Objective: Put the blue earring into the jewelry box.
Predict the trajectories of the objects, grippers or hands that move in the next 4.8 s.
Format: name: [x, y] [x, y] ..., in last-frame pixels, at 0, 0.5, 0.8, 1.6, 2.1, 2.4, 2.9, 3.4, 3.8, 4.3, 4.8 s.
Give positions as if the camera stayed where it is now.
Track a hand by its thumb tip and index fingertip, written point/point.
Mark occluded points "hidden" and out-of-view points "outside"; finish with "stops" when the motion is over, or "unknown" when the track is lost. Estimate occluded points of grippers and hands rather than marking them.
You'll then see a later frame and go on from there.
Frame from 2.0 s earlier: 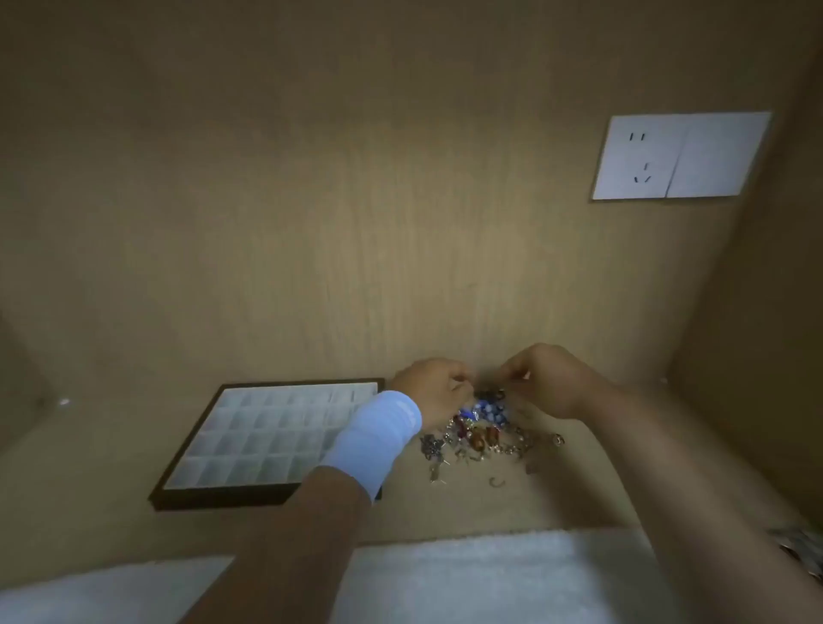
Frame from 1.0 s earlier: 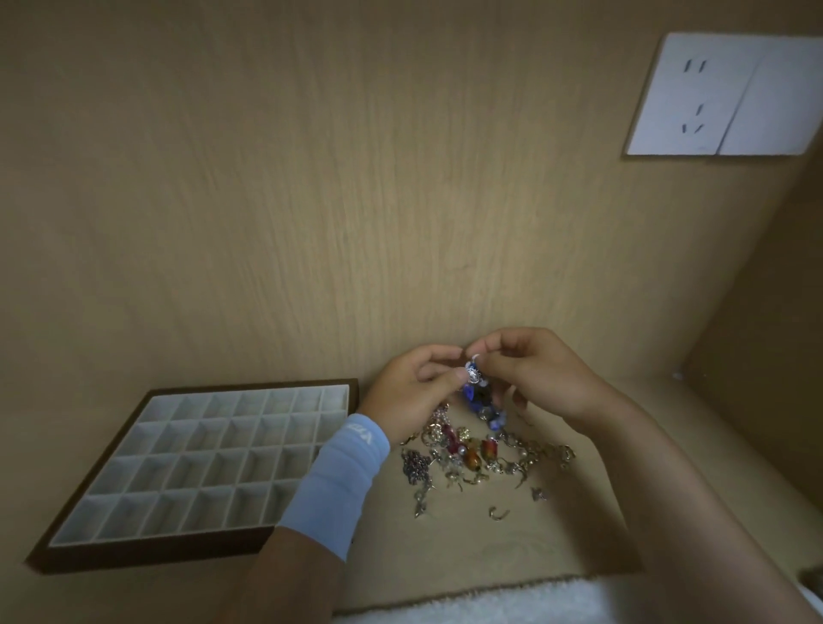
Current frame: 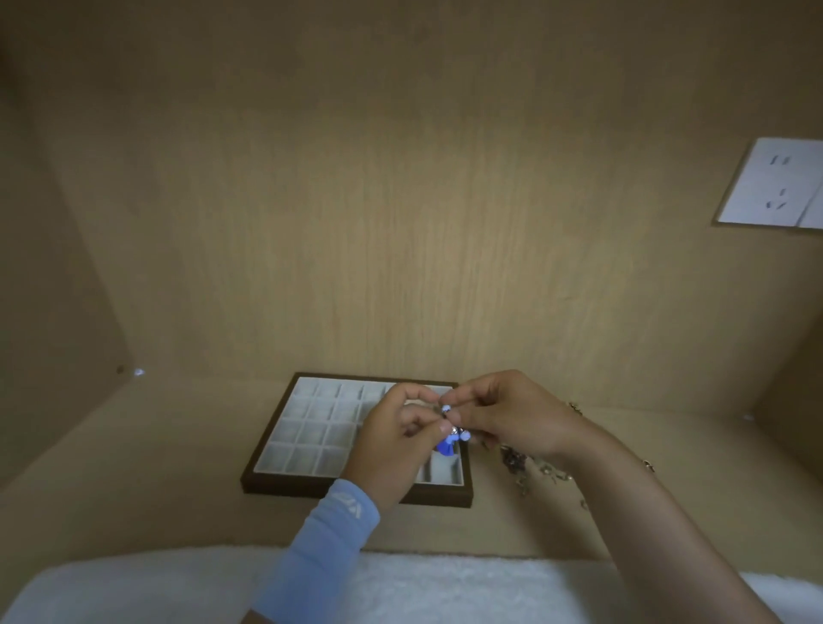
blue bow earring: [451, 435] [439, 430] [443, 419] [437, 426] [439, 431] [436, 428] [450, 464] [445, 471] [445, 474] [450, 473] [452, 473]
left hand: [446, 423]/[439, 407] [434, 421]/[438, 423] [431, 419]/[438, 423] [424, 409]/[435, 415] [432, 432]/[432, 399] [432, 422]/[433, 418] [430, 443]/[441, 448] [433, 461]/[435, 452] [449, 494]/[445, 453] [455, 495]/[447, 457] [532, 418]/[540, 414]
right hand: [449, 417]/[441, 406] [446, 420]/[448, 415] [451, 415]/[453, 405] [435, 427]/[439, 421] [438, 438]/[432, 421] [445, 423]/[434, 421] [451, 457]/[451, 451] [441, 462]/[453, 459] [448, 458]/[446, 466] [448, 463]/[447, 464] [591, 421]/[575, 410]

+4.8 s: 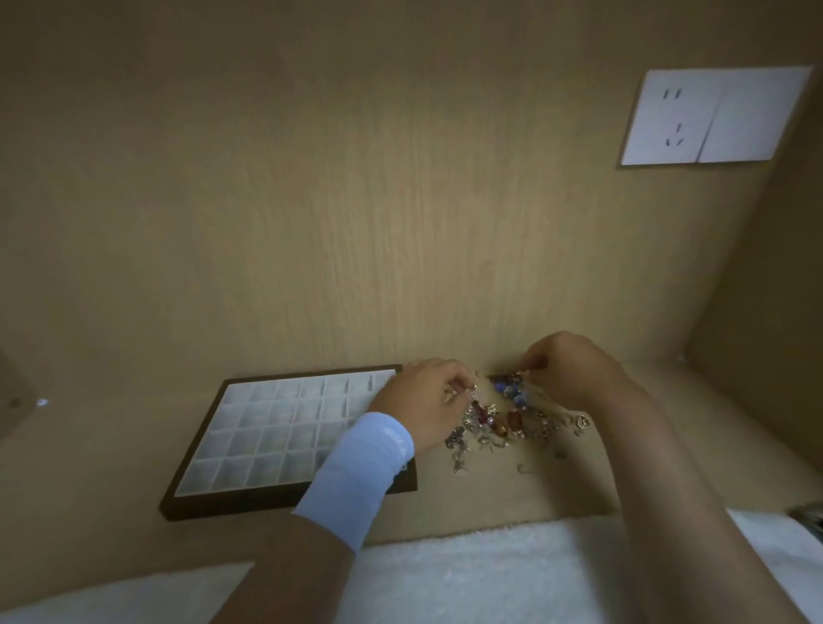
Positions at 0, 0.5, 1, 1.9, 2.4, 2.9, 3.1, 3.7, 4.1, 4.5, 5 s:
blue bow earring: [388, 457] [390, 456] [390, 456] [390, 456] [390, 456] [390, 456] [390, 456] [390, 456] [390, 456] [388, 453] [386, 426]
blue bow earring: [511, 391] [509, 381] [473, 368] [348, 404] [350, 407] [356, 420] [360, 443] [366, 456] [371, 458] stops
left hand: [466, 389]/[474, 384] [493, 393]/[505, 380] [480, 375]/[485, 367] [339, 408]/[350, 392] [346, 415]/[349, 406] [345, 418]/[348, 406] [339, 427]/[350, 422] [342, 447]/[353, 442] [365, 444]/[366, 448] [372, 447]/[373, 453] [381, 426]/[385, 420]
right hand: [531, 384]/[515, 374] [508, 401]/[512, 395] [487, 362]/[478, 352] [355, 406]/[352, 417] [363, 392]/[354, 396] [358, 412]/[355, 406] [363, 437]/[361, 432] [357, 446]/[363, 451] [397, 440]/[396, 439] [387, 451]/[384, 443] [387, 408]/[383, 416]

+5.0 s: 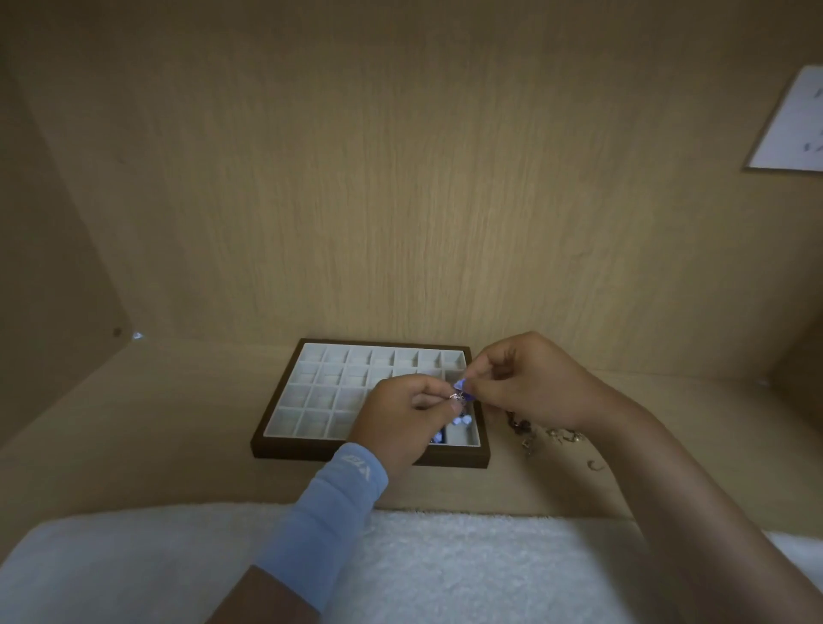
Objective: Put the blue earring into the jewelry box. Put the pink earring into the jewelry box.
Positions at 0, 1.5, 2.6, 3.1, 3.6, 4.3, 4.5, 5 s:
blue bow earring: [462, 401] [462, 431] [481, 434] stops
small pale pink earring: hidden hidden hidden [600, 393] [600, 377] [488, 395] [474, 409] [469, 410]
left hand: [457, 400]/[462, 395] [463, 443]/[457, 401] [606, 392]/[611, 383] [611, 407]/[606, 405] [601, 377]/[613, 377] [471, 377]/[472, 387] [458, 382]/[461, 390] [467, 389]/[477, 399]
right hand: [467, 384]/[463, 391] [461, 412]/[457, 418] [605, 406]/[594, 400] [611, 389]/[605, 390] [614, 374]/[606, 374] [487, 383]/[490, 389] [472, 393]/[471, 397] [484, 393]/[471, 402]

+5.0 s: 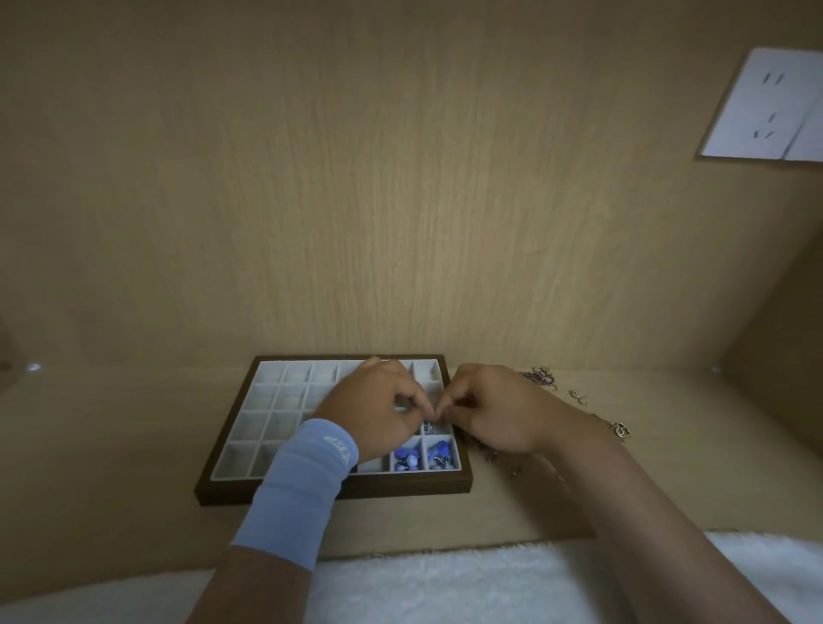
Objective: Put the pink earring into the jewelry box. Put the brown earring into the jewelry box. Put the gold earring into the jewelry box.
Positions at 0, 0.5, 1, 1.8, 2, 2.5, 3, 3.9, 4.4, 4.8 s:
reddish brown bead earring: [544, 421] [544, 421] [546, 415] [538, 371] [517, 360] [431, 390] [427, 393] hidden hidden hidden
amber gold bead earring: [530, 430] [530, 430] [530, 430] [530, 430] [530, 430] [530, 430] [530, 430] [530, 430] [526, 425] [503, 381]
left hand: [426, 405]/[436, 415] [456, 394]/[469, 399] [541, 414]/[545, 411] [539, 376]/[541, 363] [517, 367]/[516, 357] [418, 381]/[430, 382] [413, 387]/[427, 375] [437, 389]/[440, 379] [489, 406]/[504, 393] [501, 396]/[501, 379]
right hand: [444, 408]/[430, 419] [557, 378]/[544, 380] [551, 421]/[548, 416] [544, 365]/[540, 366] [528, 368]/[524, 354] [439, 384]/[437, 382] [427, 392]/[435, 389] [561, 395]/[550, 396] [533, 430]/[536, 416] [511, 377]/[514, 375]

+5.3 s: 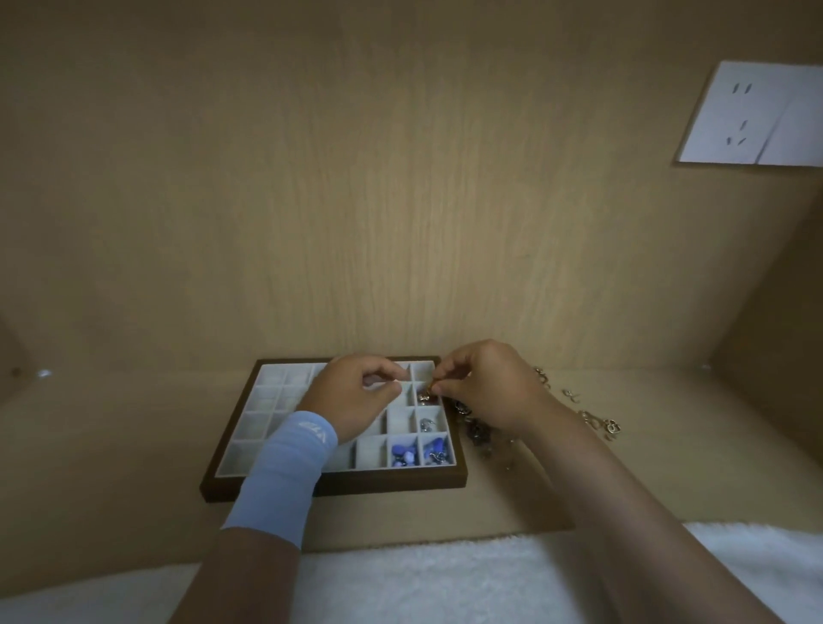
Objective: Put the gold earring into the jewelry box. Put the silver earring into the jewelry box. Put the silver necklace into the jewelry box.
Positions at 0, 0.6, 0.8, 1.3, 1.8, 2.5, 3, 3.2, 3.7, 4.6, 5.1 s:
small silver earring: hidden hidden hidden [552, 423] [536, 414] [439, 379] [432, 392] [431, 384] [433, 416] [429, 424] [429, 424]
left hand: [401, 382]/[410, 376] [414, 394]/[429, 391] [418, 393]/[428, 389] [529, 444]/[541, 427] [525, 431]/[533, 406] [432, 381]/[438, 368] [429, 396]/[432, 379] [428, 388]/[423, 373] [415, 403]/[419, 386] [434, 398]/[438, 394] [463, 408]/[466, 399]
right hand: [430, 387]/[433, 384] [437, 392]/[425, 397] [460, 378]/[442, 381] [569, 432]/[554, 431] [540, 410]/[540, 410] [443, 382]/[442, 369] [439, 389]/[432, 387] [435, 380]/[438, 380] [434, 407]/[429, 408] [489, 382]/[475, 384] [472, 418]/[479, 422]

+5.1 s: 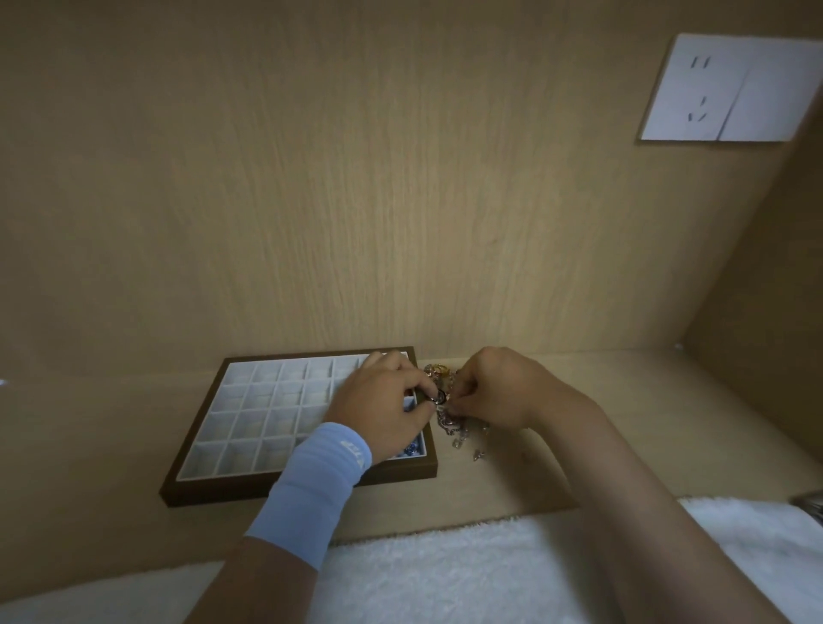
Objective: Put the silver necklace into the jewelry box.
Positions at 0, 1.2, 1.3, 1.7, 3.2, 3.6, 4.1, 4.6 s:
silver chain necklace: [450, 419] [380, 343] [338, 350] [194, 314] [177, 444] [203, 462] [192, 460] [190, 466]
left hand: [436, 398]/[440, 389] [363, 314]/[383, 326] [320, 297]/[344, 303] [106, 232]/[126, 231] [168, 378]/[185, 390] [192, 444]/[213, 438] [173, 449]/[173, 445] [179, 455]/[182, 439]
right hand: [447, 408]/[454, 412] [391, 333]/[392, 338] [347, 382]/[350, 347] [233, 409]/[237, 378] [196, 443]/[195, 447] [223, 452]/[226, 456] [201, 450]/[203, 452] [191, 462]/[181, 465]

